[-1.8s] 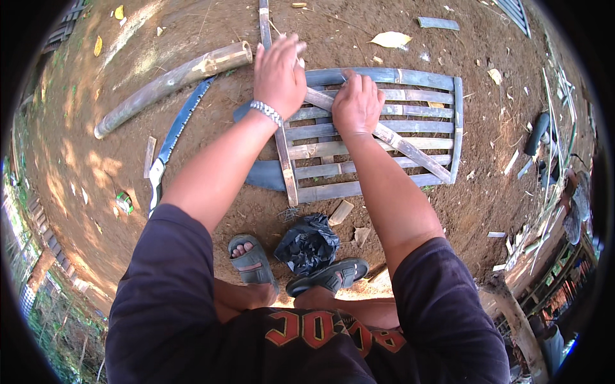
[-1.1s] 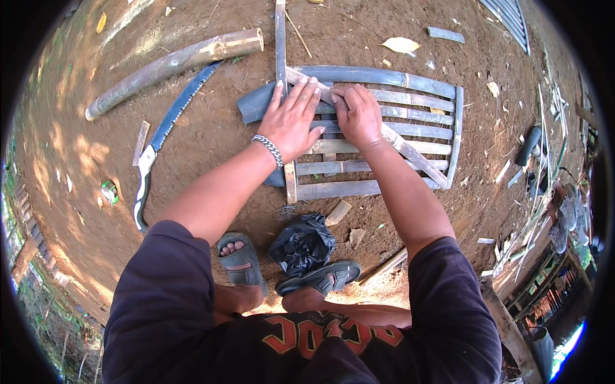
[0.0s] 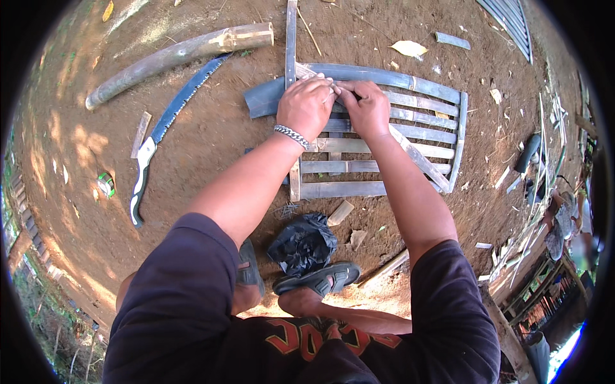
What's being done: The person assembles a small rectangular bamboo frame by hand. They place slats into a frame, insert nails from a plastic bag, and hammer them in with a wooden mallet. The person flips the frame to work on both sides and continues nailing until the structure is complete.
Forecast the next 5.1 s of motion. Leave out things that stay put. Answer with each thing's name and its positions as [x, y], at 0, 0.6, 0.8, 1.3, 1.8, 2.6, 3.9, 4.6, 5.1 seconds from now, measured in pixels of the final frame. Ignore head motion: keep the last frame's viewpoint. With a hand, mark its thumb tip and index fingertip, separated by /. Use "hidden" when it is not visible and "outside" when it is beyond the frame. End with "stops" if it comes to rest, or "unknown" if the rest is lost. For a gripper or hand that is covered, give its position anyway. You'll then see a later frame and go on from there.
left hand: [331, 93]/[331, 89] [333, 95]/[333, 90] [332, 95]/[333, 90] [333, 94]/[331, 84] [333, 92]/[330, 86] [326, 86]/[326, 83] [323, 85]/[321, 81] [320, 85]/[319, 80] [320, 78]/[318, 70]
right hand: [340, 89]/[339, 86] [345, 91]/[346, 89] [344, 91]/[345, 89] [343, 91]/[346, 90] [340, 89]/[342, 87] [345, 95]/[347, 89] [334, 95]/[343, 87] [331, 95]/[340, 89] [401, 138]/[420, 123]

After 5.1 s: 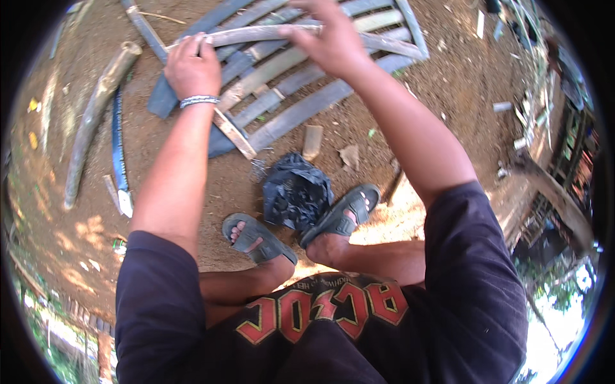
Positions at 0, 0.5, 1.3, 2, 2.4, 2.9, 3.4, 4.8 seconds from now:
hatchet with wooden handle: [395, 184] [411, 161] [299, 86] [206, 56] [198, 42] [209, 54] outside [197, 52]
left hand: [207, 40]/[202, 35] [217, 39]/[213, 33] [220, 42]/[216, 37] [223, 42]/[219, 36] [222, 40]/[218, 35] [223, 43]/[220, 38] [221, 41]/[218, 36] [200, 17]/[190, 1]
right hand: [319, 32]/[328, 6] [395, 188]/[412, 178] [322, 141]/[321, 129] [287, 86]/[287, 54] [285, 83]/[283, 48] [287, 87]/[282, 57] [238, 1]/outside [296, 82]/[291, 44]

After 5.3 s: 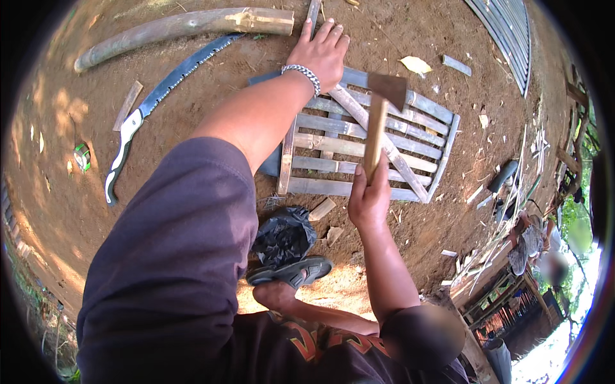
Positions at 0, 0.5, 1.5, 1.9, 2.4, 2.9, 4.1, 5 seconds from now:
hatchet with wooden handle: [378, 125] [397, 136] [399, 129] [429, 152] [349, 123] [365, 143] [402, 268] [402, 268]
left hand: [337, 54]/[343, 34] [336, 54]/[344, 33] [337, 53]/[343, 31] [337, 53]/[343, 31] [334, 52]/[342, 30] [334, 54]/[340, 30] [289, 106]/[263, 81] [313, 106]/[290, 96]
right hand: [357, 170]/[378, 148] [352, 170]/[375, 148] [356, 170]/[377, 150] [359, 169]/[379, 153] [345, 167]/[356, 157] [348, 182]/[360, 174] [350, 189]/[365, 187] [362, 185]/[350, 172]

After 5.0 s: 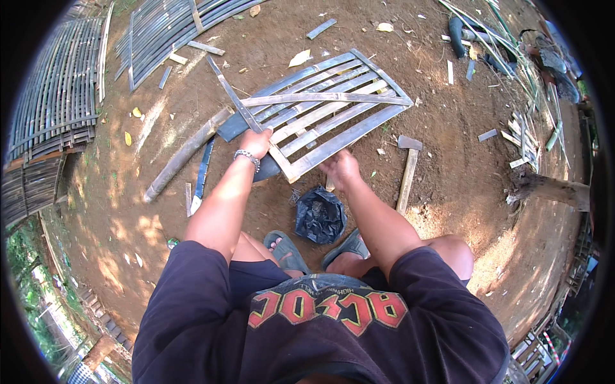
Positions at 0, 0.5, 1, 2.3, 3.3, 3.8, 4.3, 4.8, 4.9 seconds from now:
slatted bamboo frame: [317, 110] [331, 111] [338, 103] [313, 124] [312, 121] [302, 128] stops
short flat bamboo offcut: [309, 147] [309, 147] [309, 147] [309, 147] [309, 147] [309, 147] [309, 147] [327, 151] [326, 152]
left hand: [271, 130]/[263, 136] [263, 130]/[272, 144] [268, 120]/[284, 129] [273, 148]/[269, 157] [268, 141]/[267, 143] [247, 148]/[247, 150] [247, 148]/[246, 149] [250, 157]/[250, 164] [251, 160]/[250, 167]
right hand: [339, 143]/[328, 143] [330, 143]/[316, 143] [315, 173]/[310, 173] [337, 116]/[349, 109] [352, 121]/[362, 107] [321, 189]/[325, 175] [321, 173]/[326, 165] [325, 160]/[332, 147] [324, 159]/[333, 146]

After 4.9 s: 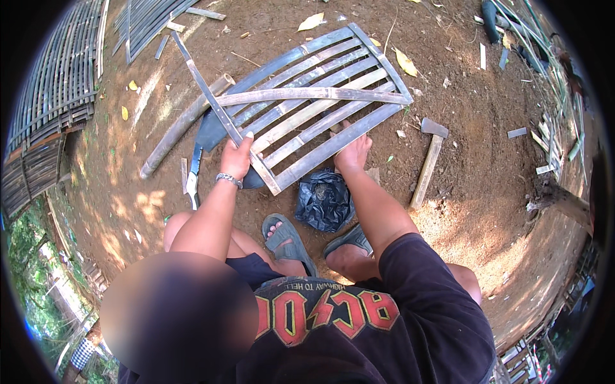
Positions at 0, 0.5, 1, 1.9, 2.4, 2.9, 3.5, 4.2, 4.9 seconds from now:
slatted bamboo frame: [307, 104] [320, 107] [319, 106] [312, 109] [310, 109] [307, 117] [306, 117] [311, 115] [313, 115]
thick bamboo pole: [181, 125] [181, 125] [181, 125] [181, 125] [182, 123] [171, 134] [162, 137] stops
left hand: [250, 135]/[250, 142] [262, 144]/[255, 147] [263, 144]/[255, 147] [266, 152]/[256, 156] [200, 114]/[192, 101] [188, 123]/[181, 107] [265, 135]/[258, 109] [293, 106]/[294, 86] [313, 81]/[299, 61]
right hand: [334, 136]/[345, 123] [365, 144]/[377, 133] [363, 136]/[377, 130] [338, 137]/[350, 116] [327, 116]/[328, 95] [326, 109]/[325, 95] [318, 111]/[319, 97] [359, 106]/[364, 91] [343, 84]/[342, 70]

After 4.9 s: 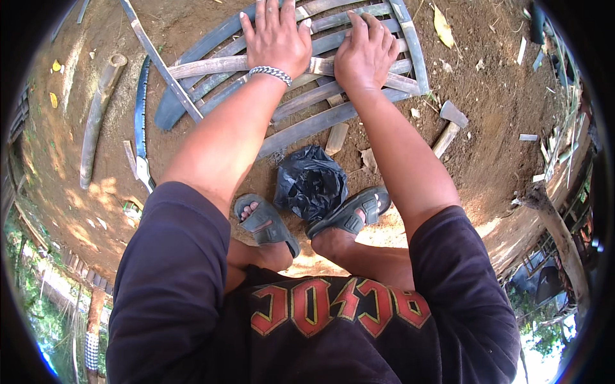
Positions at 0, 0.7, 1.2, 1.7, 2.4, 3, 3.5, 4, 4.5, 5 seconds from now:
small metal nail: hidden hidden hidden hidden hidden hidden hidden [350, 96] [307, 73] [317, 65]
left hand: [303, 23]/outside [305, 22]/outside [308, 19]/outside [302, 22]/outside [301, 23]/outside [303, 20]/outside [300, 94]/[293, 72] [346, 93]/[348, 85] [309, 72]/[307, 70] [317, 65]/[317, 61]
right hand: [349, 33]/[351, 13] [292, 155]/[289, 155] [293, 156]/[290, 156] [307, 166]/[302, 164] [305, 183]/[303, 180] [311, 187]/[306, 184] [312, 185]/[308, 180] [348, 103]/[350, 95] [350, 126]/[360, 112] [352, 135]/[361, 123]

